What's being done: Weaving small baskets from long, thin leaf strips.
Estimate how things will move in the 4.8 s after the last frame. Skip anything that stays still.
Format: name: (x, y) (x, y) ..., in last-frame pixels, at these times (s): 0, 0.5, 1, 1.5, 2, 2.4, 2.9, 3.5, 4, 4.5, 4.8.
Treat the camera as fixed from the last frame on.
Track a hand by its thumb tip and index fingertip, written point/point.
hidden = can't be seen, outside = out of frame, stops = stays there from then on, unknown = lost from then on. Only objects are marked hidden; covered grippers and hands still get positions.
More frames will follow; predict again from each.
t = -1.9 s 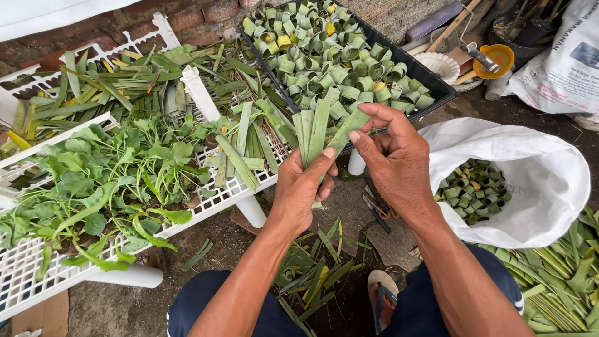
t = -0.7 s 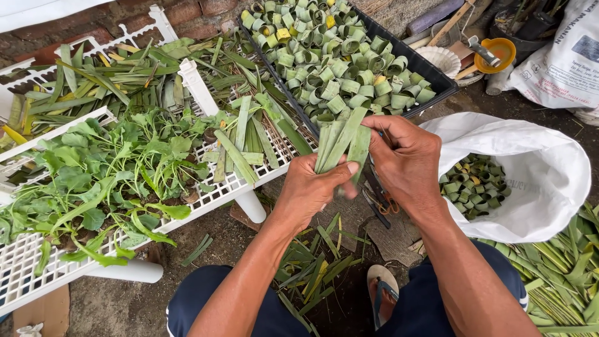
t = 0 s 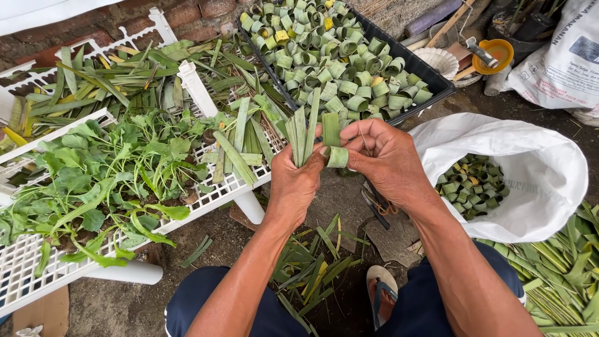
bunch of green leaf strips: (301, 145) (309, 144) (318, 143) (324, 153) (308, 148) (302, 146) (301, 148) (312, 151) (337, 160) (308, 147) (303, 146)
green leaf strip: (335, 153) (343, 155) (340, 165) (344, 159) (336, 162) (333, 155) (324, 147) (326, 150) (329, 149) (331, 148) (333, 154)
thin wooden pinning stick: (364, 143) (374, 147) hidden hidden hidden hidden (333, 152) (332, 160) (421, 204) hidden hidden
left hand: (325, 149)/(326, 137) (330, 152)/(339, 141) (331, 147)/(338, 146) (351, 155)/(347, 160) (337, 155)/(341, 159) (329, 155)/(334, 153) (314, 152)/(322, 155) (321, 149)/(325, 145) (322, 169)/(326, 148) (325, 158)/(332, 155) (326, 159)/(336, 157)
right hand: (336, 151)/(341, 132) (341, 153)/(346, 146) (342, 161)/(344, 154) (347, 157)/(350, 152) (343, 149)/(333, 149) (346, 145)/(334, 139) (340, 154)/(332, 140) (341, 164)/(336, 149) (344, 172)/(348, 185) (348, 156)/(340, 153) (350, 155)/(338, 149)

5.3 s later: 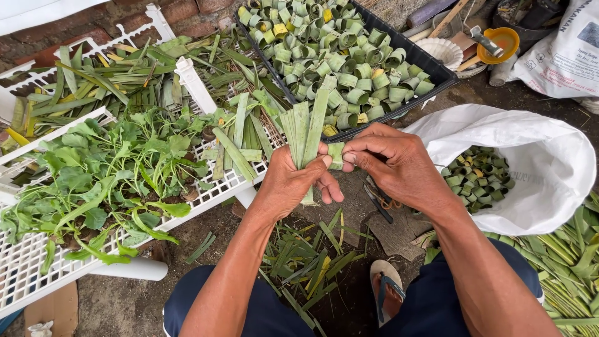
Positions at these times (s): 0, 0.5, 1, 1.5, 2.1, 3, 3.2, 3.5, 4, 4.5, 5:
bunch of green leaf strips: (303, 145) (307, 144) (344, 157) (314, 149) (302, 138) (285, 145) (305, 154) (311, 156) (300, 156) (299, 161) (303, 158)
green leaf strip: (336, 155) (337, 154) (331, 140) (326, 136) (330, 151) hidden hidden hidden hidden hidden hidden
thin wooden pinning stick: hidden hidden (420, 174) hidden hidden hidden (339, 177) (352, 141) (399, 86) hidden hidden
left hand: (328, 160)/(334, 156) (330, 164)/(336, 158) (327, 159)/(335, 156) (323, 156)/(330, 145) (327, 149)/(326, 152) (302, 155)/(305, 135) (330, 164)/(333, 156) (341, 171)/(342, 166) (314, 161)/(321, 145) (327, 161)/(329, 158) (329, 159)/(324, 170)
right hand: (347, 151)/(335, 153) (346, 153)/(339, 152) (340, 151)/(336, 151) (342, 148)/(330, 147) (339, 140)/(340, 148) (388, 80)/(375, 76) (370, 94)/(357, 86) (367, 90)/(353, 82) (396, 79)/(380, 71) (340, 139)/(321, 109) (346, 130)/(324, 110)

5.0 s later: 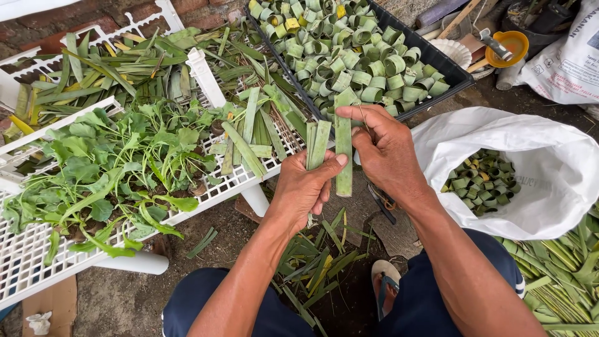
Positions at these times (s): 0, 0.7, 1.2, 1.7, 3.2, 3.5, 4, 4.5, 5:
bunch of green leaf strips: (316, 154) (321, 156) (315, 155) (299, 151) (310, 156) (323, 161) (288, 145) (300, 147) (318, 157)
green leaf strip: (343, 145) (347, 154) (350, 151) (341, 162) (348, 161) (352, 142) (429, 124) (341, 133) (354, 164)
thin wooden pinning stick: hidden (363, 125) (359, 131) (355, 136) hidden (386, 117) (381, 130) (374, 144) hidden
left hand: (343, 157)/(338, 167) (342, 157)/(344, 164) (331, 146)/(345, 161) (313, 139)/(324, 151) (344, 158)/(340, 162) (354, 168)/(352, 170) (313, 148)/(314, 148) (332, 141)/(333, 148) (348, 163)/(349, 168)
right hand: (362, 128)/(340, 107) (336, 133)/(340, 123) (348, 118)/(348, 118) (332, 140)/(329, 138) (348, 122)/(342, 114) (366, 115)/(362, 91) (423, 110)/(414, 119) (347, 158)/(343, 163) (358, 127)/(355, 101)

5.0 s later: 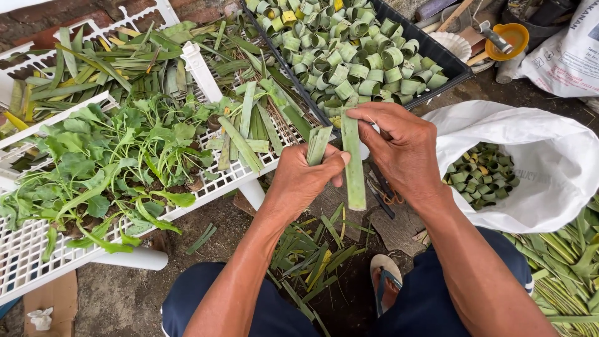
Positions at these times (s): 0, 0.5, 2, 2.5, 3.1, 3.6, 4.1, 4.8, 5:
bunch of green leaf strips: (316, 152) (307, 146) (302, 143) (285, 139) (323, 153) (295, 141) (301, 149) (321, 161) (336, 162)
green leaf strip: (353, 159) (348, 137) (340, 146) (321, 131) (332, 131) (332, 129) (341, 149) (352, 151) (353, 148)
left hand: (346, 158)/(348, 163) (335, 154)/(341, 150) (341, 146)/(336, 144) (322, 130)/(316, 121) (323, 148)/(330, 135) (329, 136)/(332, 131) (332, 159)/(340, 151) (347, 167)/(351, 155) (344, 164)/(350, 153)
right hand: (357, 122)/(354, 95) (352, 122)/(353, 112) (348, 141)/(343, 135) (345, 141)/(331, 122) (342, 149)/(329, 137) (350, 139)/(341, 132) (355, 146)/(342, 144) (360, 159)/(356, 154) (367, 162)/(360, 157)

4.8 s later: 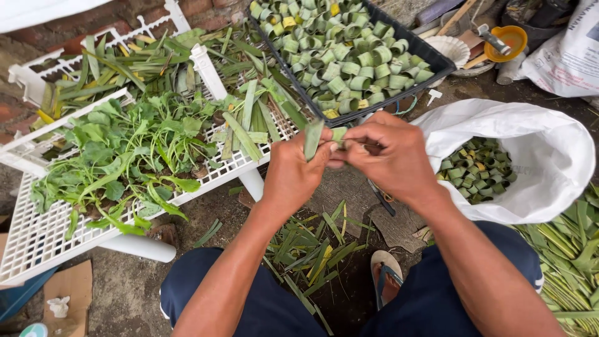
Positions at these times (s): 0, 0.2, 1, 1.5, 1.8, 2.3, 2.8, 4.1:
bunch of green leaf strips: (312, 145) (326, 146) (314, 89) (315, 130) (329, 133) (321, 124) (309, 132) (304, 128)
green leaf strip: hidden hidden hidden hidden (345, 129) (337, 116) (334, 133) (340, 129)
thin wooden pinning stick: hidden hidden (439, 99) (380, 110) (374, 103) (363, 92) (367, 106) hidden
left hand: (335, 150)/(339, 140) (333, 147)/(338, 138) (321, 88)/(327, 64) (330, 128)/(328, 129) (351, 142)/(349, 142) (344, 119)/(347, 120) (335, 134)/(336, 139) (339, 135)/(331, 128)
right hand: (347, 142)/(342, 137) (354, 146)/(347, 141) (446, 108)/(431, 93) (371, 115)/(371, 91) (354, 118)/(359, 83) (349, 95)/(351, 76) (353, 98)/(348, 88) (342, 123)/(343, 116)

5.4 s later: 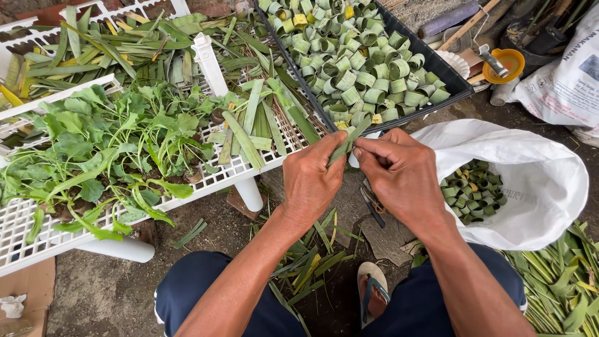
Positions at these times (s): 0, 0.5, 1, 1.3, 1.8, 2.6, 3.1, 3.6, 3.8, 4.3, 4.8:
bunch of green leaf strips: (343, 148) (317, 132) (313, 136) (314, 138) (319, 141) (318, 138) (324, 123) (326, 120) (337, 125) (325, 134) (279, 132)
green leaf strip: hidden (348, 131) (350, 140) (351, 144) (355, 148) (355, 139) (357, 124) (364, 114) (373, 122) hidden hidden
thin wooden pinning stick: hidden hidden hidden (361, 156) hidden hidden hidden hidden hidden hidden (404, 158)
left hand: (344, 143)/(347, 130) (344, 136)/(349, 128) (342, 149)/(346, 141) (344, 151)/(348, 146) (348, 156)/(352, 150) (348, 148)/(354, 140) (354, 133)/(352, 129) (361, 123)/(355, 119) (372, 132)/(365, 126) (333, 131)/(338, 110) (279, 118)/(284, 107)
right hand: (364, 153)/(352, 140) (362, 139)/(356, 130) (368, 141)/(356, 136) (369, 145)/(359, 140) (371, 147)/(363, 144) (366, 143)/(360, 136) (372, 132)/(365, 129) (384, 124)/(387, 117) (380, 130)/(381, 129) (397, 84)/(409, 60) (407, 109)/(393, 94)

